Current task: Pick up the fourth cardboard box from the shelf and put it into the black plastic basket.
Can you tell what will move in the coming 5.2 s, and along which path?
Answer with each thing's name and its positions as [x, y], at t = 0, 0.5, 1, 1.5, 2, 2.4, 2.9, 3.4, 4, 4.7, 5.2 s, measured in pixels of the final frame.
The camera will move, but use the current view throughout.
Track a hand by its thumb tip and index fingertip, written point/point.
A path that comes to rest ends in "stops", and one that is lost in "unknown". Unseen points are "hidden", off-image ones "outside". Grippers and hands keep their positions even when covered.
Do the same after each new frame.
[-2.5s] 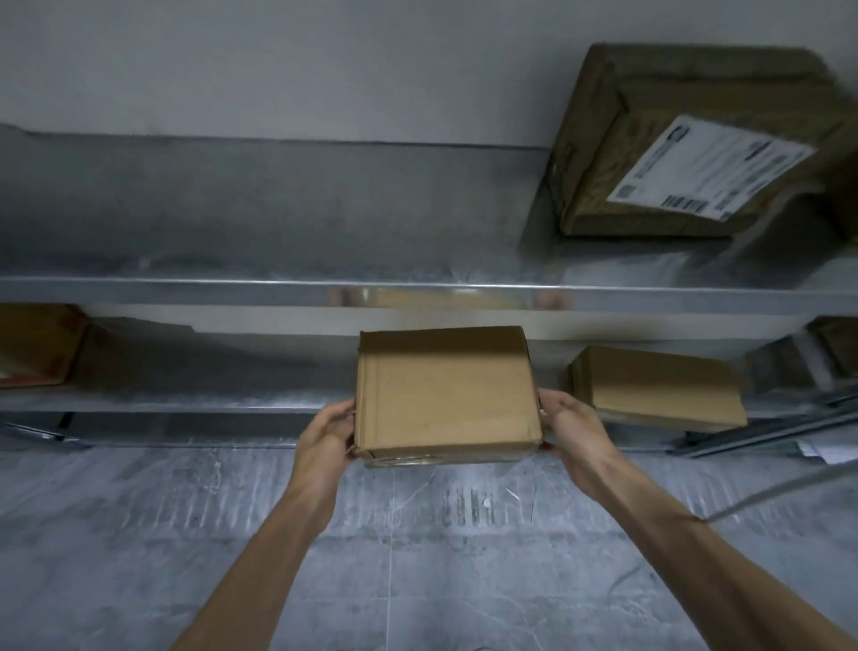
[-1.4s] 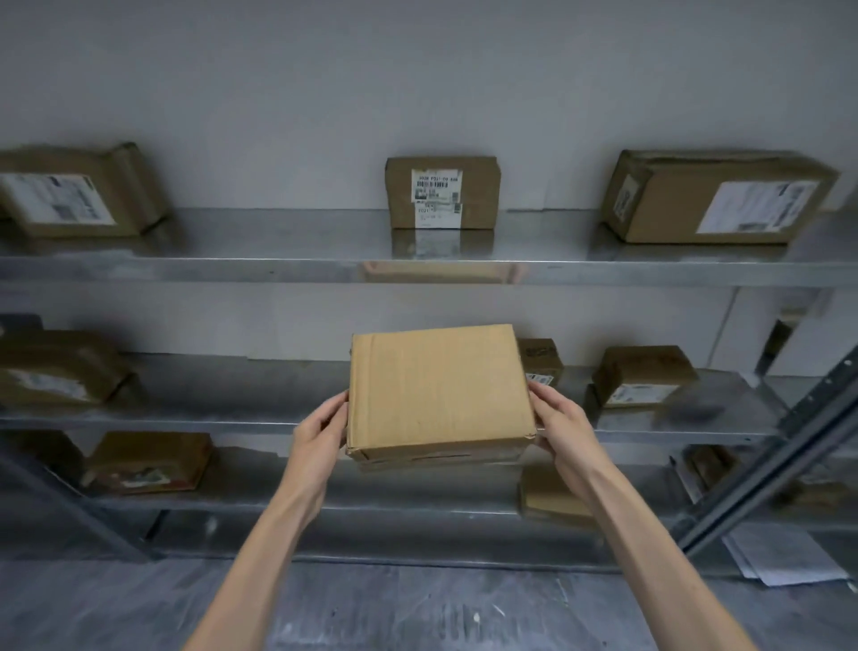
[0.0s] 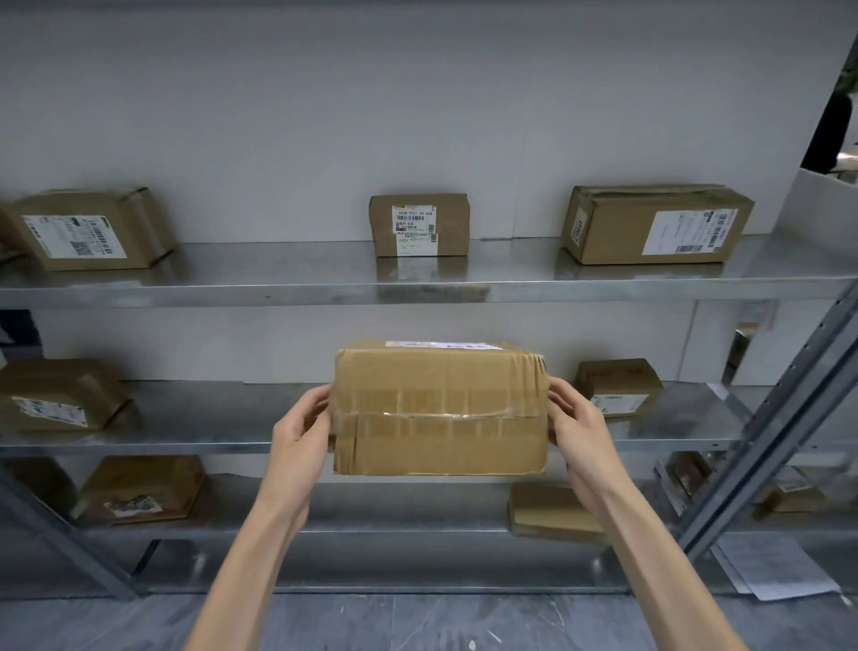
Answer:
wide cardboard box with purple note: [441, 408] [447, 376] [458, 384] [628, 399] outside hidden hidden hidden hidden outside outside
left hand: [333, 399]/[349, 381] [335, 395]/[348, 387] [357, 394]/[365, 369] [516, 370]/[531, 348] outside outside unknown
right hand: [539, 392]/[524, 374] [548, 383]/[542, 362] [556, 393]/[550, 361] [759, 452]/[760, 411] outside unknown

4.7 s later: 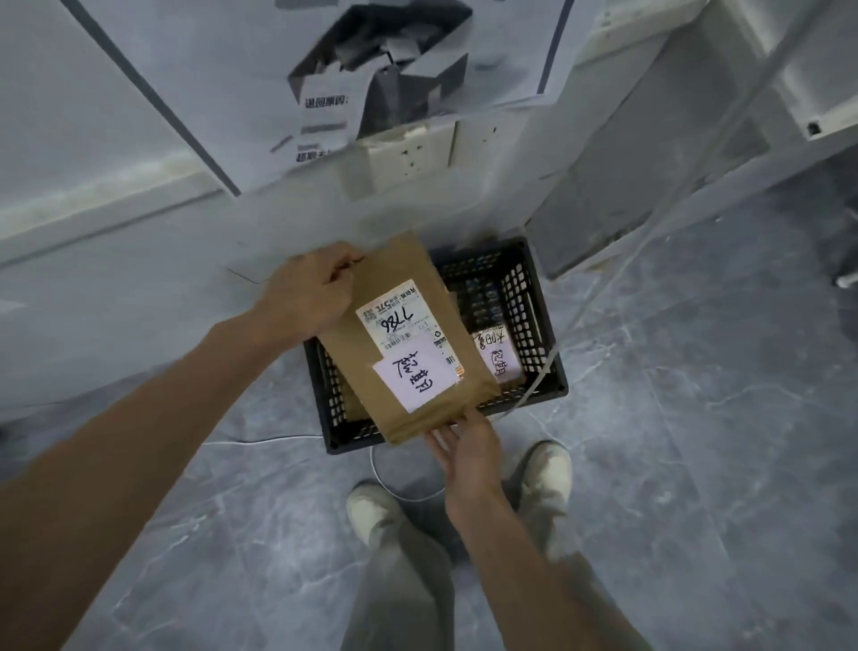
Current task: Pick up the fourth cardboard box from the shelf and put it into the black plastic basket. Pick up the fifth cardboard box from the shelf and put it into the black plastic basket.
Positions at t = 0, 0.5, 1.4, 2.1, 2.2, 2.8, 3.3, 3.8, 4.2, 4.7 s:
wide cardboard box with purple note: [406, 338] [382, 357] [359, 356] [362, 351] [362, 353] [346, 379] [346, 379] [346, 379] hidden hidden
left hand: [343, 268]/[364, 257] [363, 298]/[368, 292] [341, 297]/[346, 293] [338, 317]/[338, 285] [333, 321]/[336, 287] [204, 237]/[192, 152] unknown
right hand: [462, 405]/[450, 398] [417, 405]/[401, 406] [408, 398]/[380, 411] [408, 389]/[395, 411] [411, 384]/[402, 405] [366, 216]/[433, 203] unknown

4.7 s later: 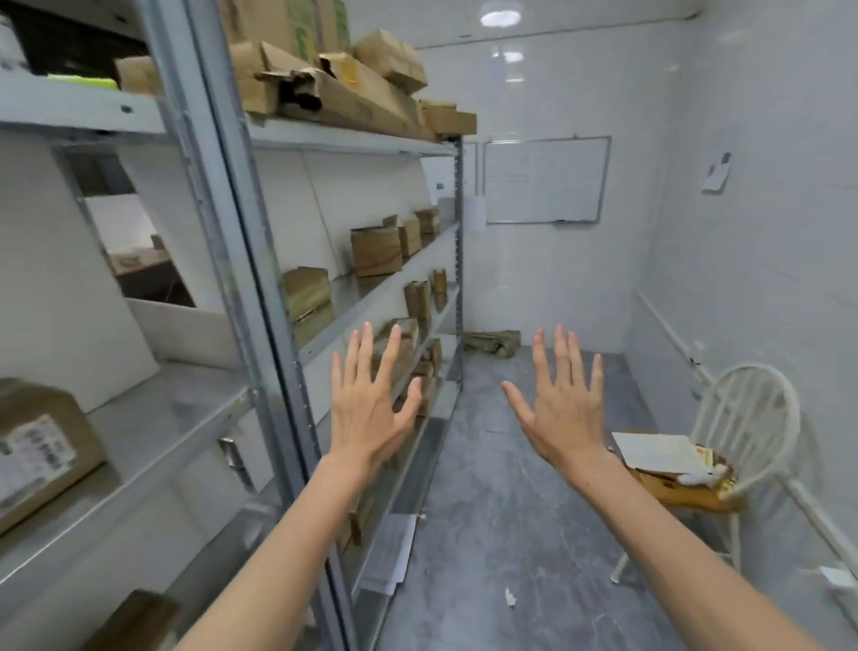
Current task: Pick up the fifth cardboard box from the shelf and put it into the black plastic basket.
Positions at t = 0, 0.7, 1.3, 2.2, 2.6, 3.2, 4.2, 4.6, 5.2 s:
left hand: [413, 380]/[392, 331] [117, 539]/[27, 490] outside outside outside outside outside outside outside
right hand: [510, 380]/[544, 336] [267, 442]/[279, 370] outside/[86, 589] outside outside outside outside outside outside

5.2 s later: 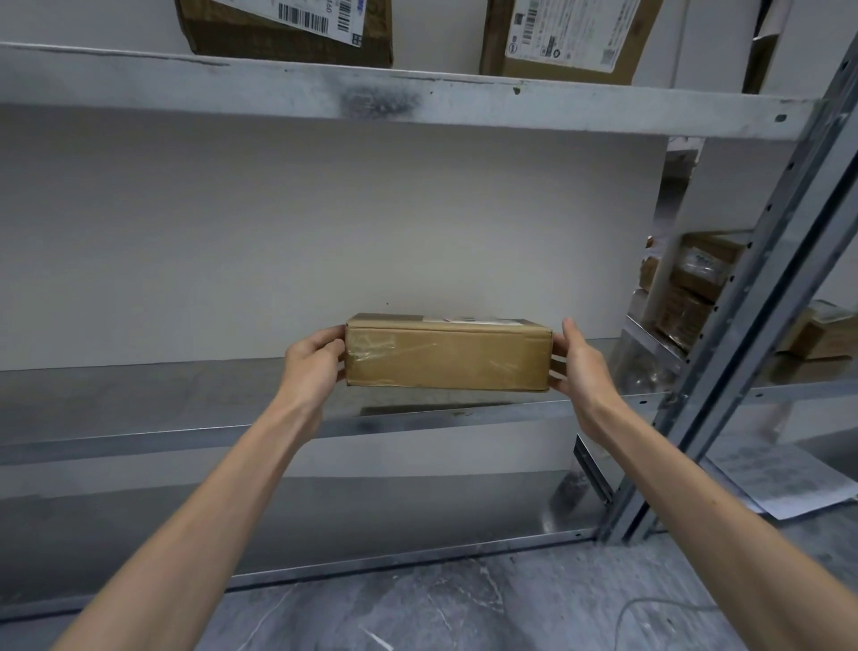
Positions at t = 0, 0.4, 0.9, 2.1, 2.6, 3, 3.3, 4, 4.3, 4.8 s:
narrow cardboard box with white note: [449, 353] [446, 342] [452, 350] [607, 92] outside hidden hidden hidden hidden hidden
left hand: [335, 346]/[355, 329] [334, 343]/[346, 342] [339, 350]/[362, 335] [422, 91]/[447, 106] outside unknown
right hand: [566, 321]/[535, 332] [564, 318]/[532, 336] [567, 323]/[540, 326] [812, 0]/[750, 41] outside unknown

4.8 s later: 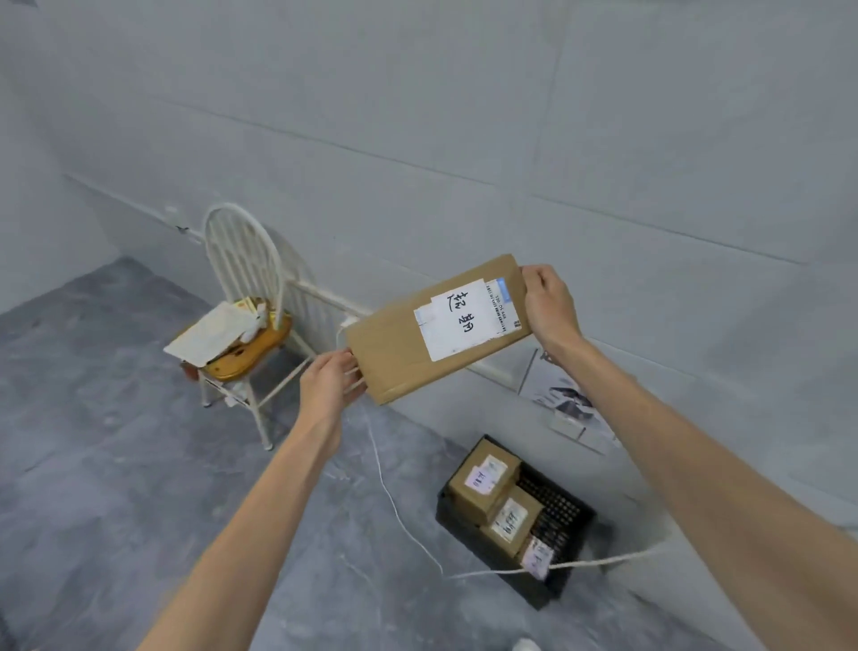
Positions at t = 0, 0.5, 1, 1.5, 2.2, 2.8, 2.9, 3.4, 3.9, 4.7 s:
narrow cardboard box with white note: [440, 329] [578, 384] [599, 425] [574, 464] [552, 478] [548, 489] [545, 491] [552, 501] [542, 506] [525, 507]
left hand: [351, 362]/[360, 358] [510, 408]/[518, 403] [540, 443]/[550, 439] [527, 478]/[531, 485] [511, 493]/[515, 498] [511, 500]/[514, 503] [510, 502]/[512, 501] [517, 524]/[515, 511] [525, 549]/[522, 545] [515, 545]/[509, 544]
right hand: [529, 270]/[515, 277] [657, 344]/[644, 346] [663, 399]/[654, 401] [616, 439]/[614, 437] [580, 466]/[583, 454] [578, 479]/[578, 458] [577, 484]/[576, 462] [579, 493]/[588, 476] [557, 492]/[569, 485] [540, 491]/[547, 483]

